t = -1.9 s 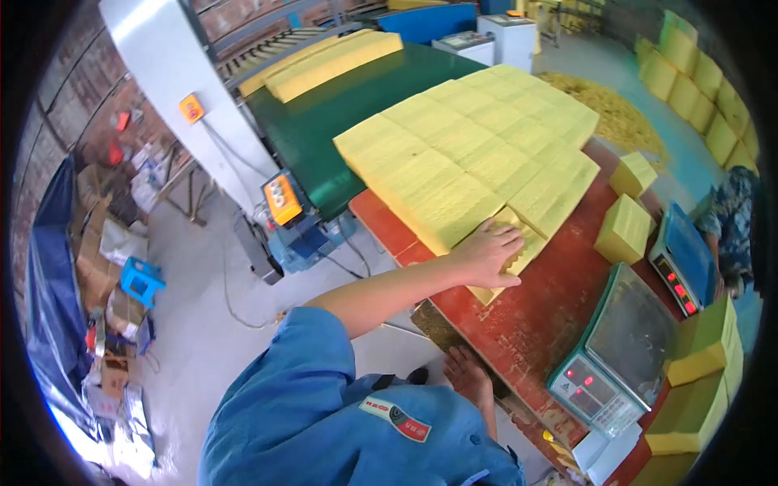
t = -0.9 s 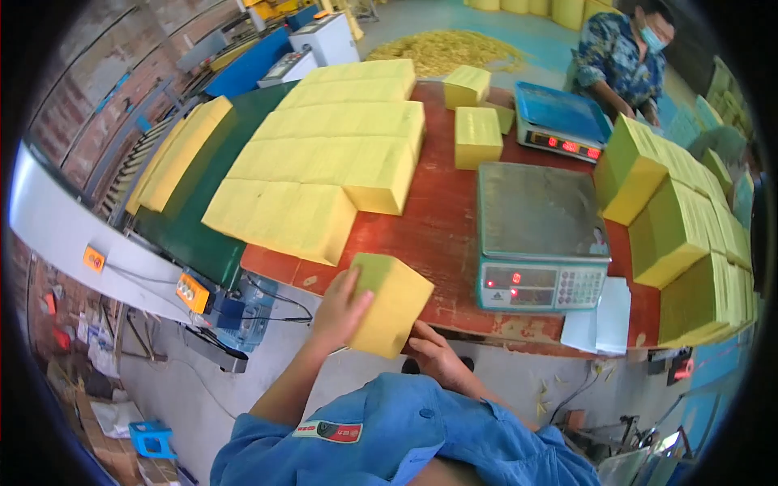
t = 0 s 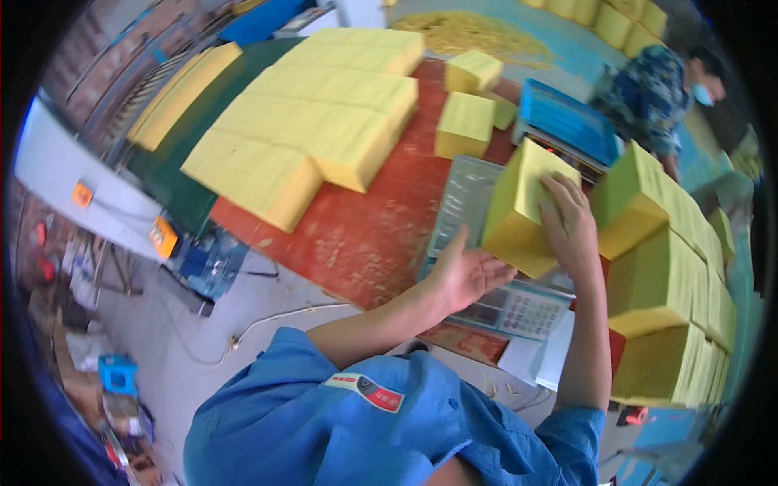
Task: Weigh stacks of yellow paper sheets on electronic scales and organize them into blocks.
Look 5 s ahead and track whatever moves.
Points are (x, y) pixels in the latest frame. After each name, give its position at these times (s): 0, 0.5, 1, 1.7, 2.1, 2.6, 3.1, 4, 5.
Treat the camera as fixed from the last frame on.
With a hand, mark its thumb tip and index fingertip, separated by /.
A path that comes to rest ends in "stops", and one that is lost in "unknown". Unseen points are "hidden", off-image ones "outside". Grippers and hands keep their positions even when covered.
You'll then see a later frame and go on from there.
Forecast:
yellow paper stack: (355, 153) (353, 160) (386, 228) (334, 285) (326, 300) (366, 236) (549, 146) (546, 159) (533, 165)
left hand: (463, 224)/(497, 234) (372, 138)/(341, 116) (373, 252)/(407, 208) (290, 291)/(320, 284) (310, 308)/(316, 284) (292, 244)/(332, 222) (530, 99)/(542, 117) (539, 112)/(541, 126) (523, 110)/(526, 123)
right hand: (548, 205)/(551, 181) (514, 236)/(518, 196) (391, 231)/(395, 194) (343, 293)/(362, 252) (341, 314)/(368, 277) (477, 253)/(481, 219) (593, 161)/(577, 155) (584, 183)/(577, 167) (580, 177)/(577, 162)

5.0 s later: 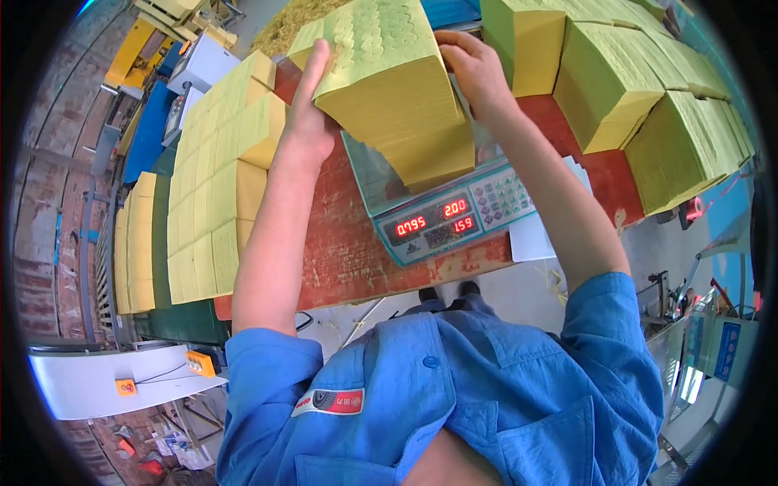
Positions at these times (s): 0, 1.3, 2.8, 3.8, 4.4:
yellow paper stack: (383, 75) (406, 69) stops
left hand: (325, 47)/(352, 50) (343, 84)/(373, 75) (304, 203)/(312, 199) (340, 99)/(337, 98) (322, 85)/(320, 89)
right hand: (440, 47)/(431, 38) (473, 62)/(448, 63) (490, 279)/(475, 272) (422, 283)/(416, 276) (461, 282)/(452, 272)

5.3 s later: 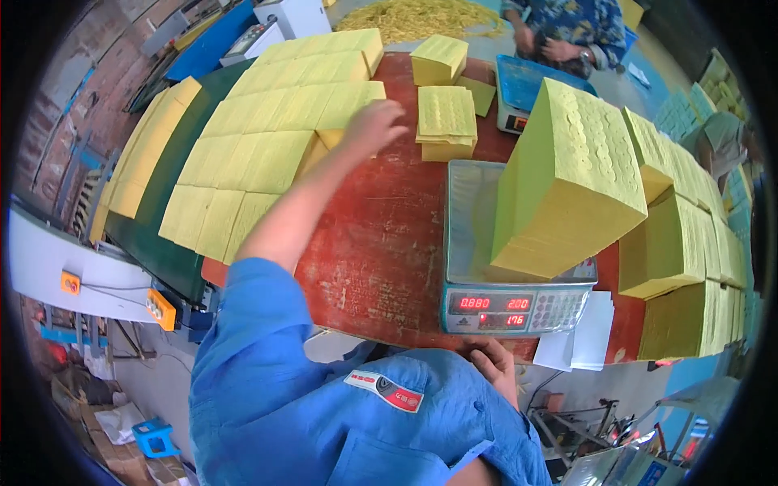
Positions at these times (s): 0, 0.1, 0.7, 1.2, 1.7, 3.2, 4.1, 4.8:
thin bunch of yellow sheets: (331, 107) (338, 108) (339, 113) (372, 190) (390, 318) (602, 138) hidden hidden
left hand: (404, 132)/(402, 112) (367, 132)/(365, 118) (355, 125)/(354, 122) (344, 215)/(348, 204) (356, 341)/(347, 328) (557, 116)/(535, 133) (337, 259)/(338, 278) (357, 260)/(359, 278)
right hand: (475, 354)/(467, 343) (472, 352)/(465, 341) (459, 350)/(452, 339) (449, 343)/(435, 338) (410, 340)/(406, 333) (626, 158)/(625, 134) (613, 319)/(612, 306) (610, 320)/(608, 308)

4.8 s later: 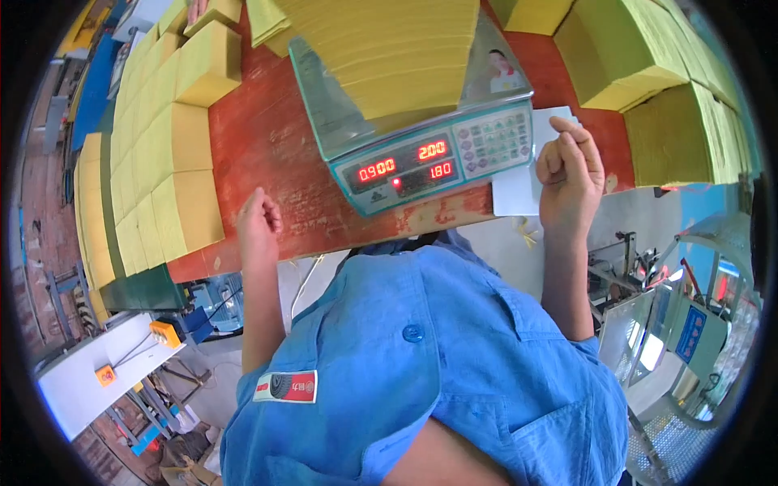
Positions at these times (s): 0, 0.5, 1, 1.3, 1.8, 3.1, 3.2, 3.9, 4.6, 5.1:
teal electronic scale with steel pan: (416, 122) (416, 122) (416, 122) (416, 122) (420, 106) (374, 135) stops
bunch of white paper sheets: (547, 140) (547, 140) (547, 140) (547, 140) (547, 140) (547, 140) (547, 140) (567, 169) (600, 184) (526, 172)
left hand: (257, 189)/(268, 206) (191, 90)/(229, 79) (252, 123)/(291, 137) (281, 152)/(298, 163) (323, 93)/(341, 88) (199, 206)/(193, 192) (398, 191)/(391, 156) (557, 158)/(562, 127) (498, 214)/(509, 176) (491, 212)/(482, 171)
right hand: (568, 137)/(556, 121) (574, 148)/(563, 138) (581, 151)/(577, 138) (579, 201)/(573, 188) (521, 65)/(506, 59) (578, 197)/(587, 188) (585, 205)/(588, 201) (575, 190)/(567, 191) (604, 220)/(602, 203) (563, 208)/(572, 195)

